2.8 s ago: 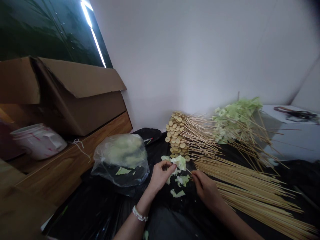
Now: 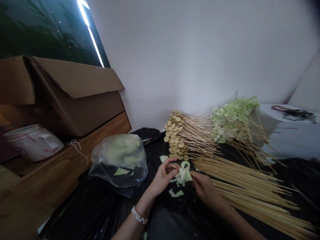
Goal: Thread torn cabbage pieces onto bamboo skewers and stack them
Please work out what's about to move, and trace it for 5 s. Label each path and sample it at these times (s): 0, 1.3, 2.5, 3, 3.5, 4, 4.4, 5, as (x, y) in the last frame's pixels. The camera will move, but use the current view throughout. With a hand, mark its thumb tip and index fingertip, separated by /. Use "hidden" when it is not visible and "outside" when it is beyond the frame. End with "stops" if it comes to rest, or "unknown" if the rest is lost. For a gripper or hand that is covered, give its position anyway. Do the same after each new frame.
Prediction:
bamboo skewer with cabbage: (189, 176) (186, 177) (185, 177) (181, 173) (183, 165) (180, 171) stops
left hand: (181, 171)/(178, 160) (184, 182)/(179, 160) (182, 186)/(181, 161) (174, 172)/(173, 154) (170, 162)/(164, 159) (171, 165)/(172, 166) (170, 165)/(171, 166) (173, 168)/(171, 169)
right hand: (192, 177)/(189, 185) (189, 183)/(184, 186) (189, 185)/(181, 188) (190, 181)/(181, 177) (193, 177)/(187, 172) (186, 181)/(181, 178) stops

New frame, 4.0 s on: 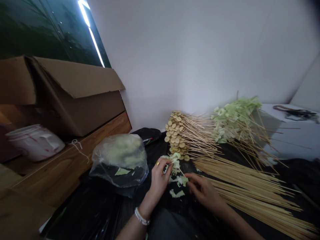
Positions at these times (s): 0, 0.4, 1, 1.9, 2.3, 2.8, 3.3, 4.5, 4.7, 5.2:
left hand: (172, 165)/(173, 166) (171, 165)/(172, 166) (173, 168)/(172, 169) (175, 168)/(176, 166) (180, 171)/(180, 169) (166, 160)/(168, 159) (166, 162)/(168, 161) (166, 168)/(166, 166) (165, 166)/(165, 164) (167, 161)/(167, 159)

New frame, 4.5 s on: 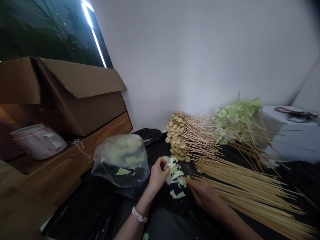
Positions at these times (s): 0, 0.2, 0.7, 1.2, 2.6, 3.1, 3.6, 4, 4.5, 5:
left hand: (167, 168)/(167, 166) (166, 166)/(166, 165) (168, 161)/(168, 160) (172, 164)/(169, 160) (165, 163)/(168, 164) (162, 157)/(162, 154) (165, 158)/(167, 154) (168, 159)/(168, 153) (163, 157)/(168, 153) (170, 160)/(169, 155)
right hand: (190, 188)/(180, 178) (190, 187)/(180, 177) (192, 183)/(184, 174) (194, 183)/(186, 172) (193, 183)/(185, 174) (192, 187)/(182, 178) (192, 187)/(182, 178) (192, 187)/(182, 177) (193, 185)/(184, 175) (193, 185)/(183, 174)

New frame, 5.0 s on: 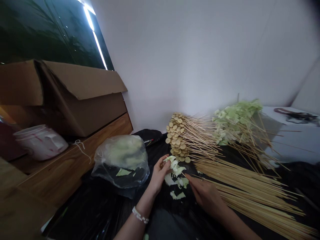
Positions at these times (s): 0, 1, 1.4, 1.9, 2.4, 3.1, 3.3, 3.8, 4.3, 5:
bamboo skewer with cabbage: (181, 172) (212, 137) (254, 111) (255, 114) hidden hidden hidden hidden hidden hidden
bamboo skewer: hidden hidden hidden hidden hidden hidden (211, 176) (203, 174) (194, 178) (193, 180)
whitish cabbage piece: (169, 179) (169, 179) (169, 179) (169, 179) (169, 179) (169, 179) (169, 179) (171, 180) (171, 165) (174, 165)
left hand: (170, 161)/(169, 156) (163, 157)/(164, 154) (164, 157)/(164, 155) (166, 159)/(166, 157) (169, 160)/(170, 160) (168, 164)/(170, 165) (166, 171)/(172, 170) (170, 176)/(167, 175) (171, 164)/(167, 165) (172, 166)/(169, 166)
right hand: (193, 185)/(183, 175) (232, 152)/(227, 153) (259, 117)/(255, 116) (254, 119)/(257, 126) (213, 162)/(211, 164) (209, 177)/(208, 181) (207, 174)/(205, 177) (201, 175)/(195, 171) (198, 180)/(188, 170) (197, 183)/(186, 174)

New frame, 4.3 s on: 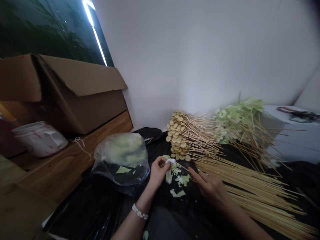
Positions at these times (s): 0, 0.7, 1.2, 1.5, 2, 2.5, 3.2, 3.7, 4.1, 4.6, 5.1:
whitish cabbage piece: (171, 163) (174, 163) (177, 163) (178, 164) (183, 168) (169, 176) (168, 163) (169, 161) (174, 161) (175, 162) (178, 166)
left hand: (172, 162)/(167, 163) (172, 164)/(170, 164) (174, 166)/(173, 167) (175, 167)/(174, 169) (179, 171)/(179, 172) (169, 166)/(165, 172) (170, 161)/(165, 162) (170, 162)/(167, 161) (173, 164)/(172, 162) (173, 165)/(172, 163) (177, 171)/(175, 168)
right hand: (198, 178)/(189, 168) (197, 181)/(186, 172) (197, 183)/(186, 172) (197, 184)/(186, 173) (194, 183)/(184, 173) (197, 179)/(189, 169) (195, 181)/(187, 171) (196, 182)/(186, 172) (195, 182)/(186, 172) (196, 182)/(186, 175) (195, 183)/(186, 178)

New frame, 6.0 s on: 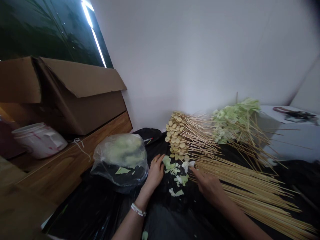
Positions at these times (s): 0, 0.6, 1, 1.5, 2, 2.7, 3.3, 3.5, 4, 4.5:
pale green cabbage piece: (166, 161) (167, 160) (168, 159) (171, 159) (168, 157) (173, 164) (172, 164) (168, 161) (173, 162) (174, 162)
left hand: (165, 165)/(167, 157) (167, 166)/(169, 166) (166, 165)/(169, 161) (169, 166)/(172, 161) (167, 161)/(165, 160) (169, 166)/(171, 168) (168, 168)/(169, 169) (166, 161)/(166, 163) (171, 163)/(169, 162) (176, 167)/(170, 164)

